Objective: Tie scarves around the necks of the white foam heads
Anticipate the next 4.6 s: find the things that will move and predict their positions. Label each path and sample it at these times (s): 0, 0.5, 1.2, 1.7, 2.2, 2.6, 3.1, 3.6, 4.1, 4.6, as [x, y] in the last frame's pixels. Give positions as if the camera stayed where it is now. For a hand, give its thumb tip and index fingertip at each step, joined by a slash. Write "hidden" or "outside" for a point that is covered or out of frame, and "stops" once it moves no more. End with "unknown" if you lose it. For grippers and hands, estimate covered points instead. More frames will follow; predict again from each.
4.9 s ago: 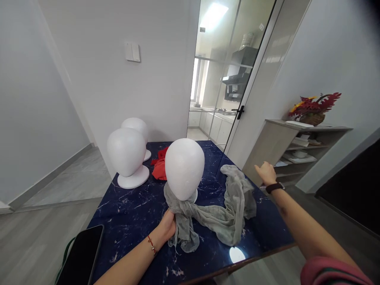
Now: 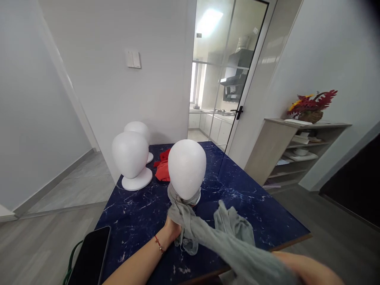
grey scarf: hidden [176, 173] [184, 210] [194, 221] [188, 222] [184, 222] [186, 220] [184, 225] [181, 225] [186, 225]

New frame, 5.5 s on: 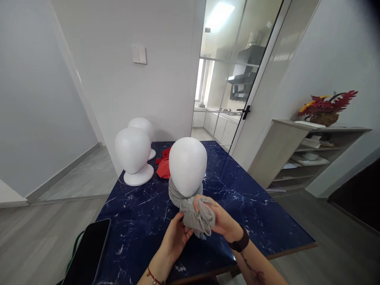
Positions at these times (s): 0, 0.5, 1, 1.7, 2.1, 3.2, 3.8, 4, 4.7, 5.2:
grey scarf: [192, 212] [186, 214] [188, 213] [188, 213] [187, 211] [182, 208] [191, 201] [190, 209] [181, 220] [181, 224]
left hand: [186, 212]/[189, 212] [188, 213]/[186, 208] [185, 217]/[187, 210] [189, 218]/[187, 209] [182, 218]/[175, 220] [181, 206]/[183, 204] [153, 176]/[152, 176] [170, 198]/[173, 194] [180, 215]/[180, 210] [169, 201]/[173, 186]
right hand: [199, 205]/[199, 212] [198, 213]/[186, 203] [193, 211]/[189, 209] [197, 221]/[189, 209] [196, 207]/[193, 203] [187, 222]/[191, 218] [218, 212]/[218, 216] [203, 231]/[202, 236] [189, 229]/[185, 221] [204, 188]/[200, 188]

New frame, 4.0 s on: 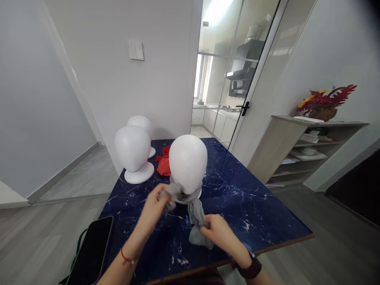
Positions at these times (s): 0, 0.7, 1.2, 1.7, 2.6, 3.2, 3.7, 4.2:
grey scarf: [191, 204] [182, 216] [182, 219] [185, 221] [214, 157] [209, 151] stops
white foam head: [188, 165] [188, 165] [187, 166] [194, 170] [215, 130] stops
left hand: [172, 194]/[174, 191] [181, 211]/[181, 206] [170, 198]/[173, 183] [178, 198]/[177, 185] [173, 196]/[174, 183] [172, 196]/[175, 184] [173, 191]/[174, 191] [151, 181]/[152, 181]
right hand: [204, 226]/[203, 230] [190, 224]/[186, 217] [204, 184]/[200, 184] [201, 184]/[197, 183] [220, 144]/[219, 144] [220, 140]/[221, 140] [209, 166]/[209, 166] [172, 177]/[167, 168]

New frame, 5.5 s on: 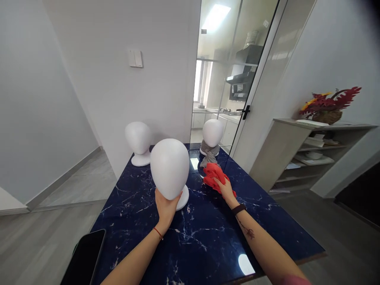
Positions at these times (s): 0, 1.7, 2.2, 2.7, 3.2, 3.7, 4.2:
coral red scarf: [217, 177] [254, 252] [200, 208] [197, 219] [192, 236] [192, 225] [164, 138]
left hand: [180, 192]/[163, 183] [203, 232]/[207, 211] [126, 235]/[140, 218] [171, 261]/[181, 227] [159, 236]/[173, 225] [148, 270]/[140, 284] [128, 161]/[130, 162]

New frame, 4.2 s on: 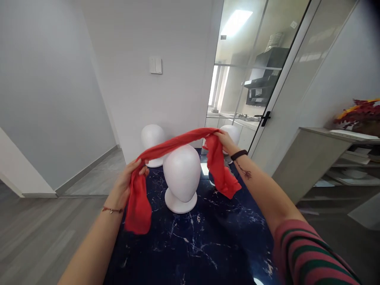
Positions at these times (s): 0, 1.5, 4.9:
coral red scarf: [178, 142] [196, 216] [186, 245]
left hand: [143, 162]/[145, 163] [178, 202]/[175, 192] unknown
right hand: [213, 134]/[210, 133] [176, 231]/[178, 219] outside/[210, 228]

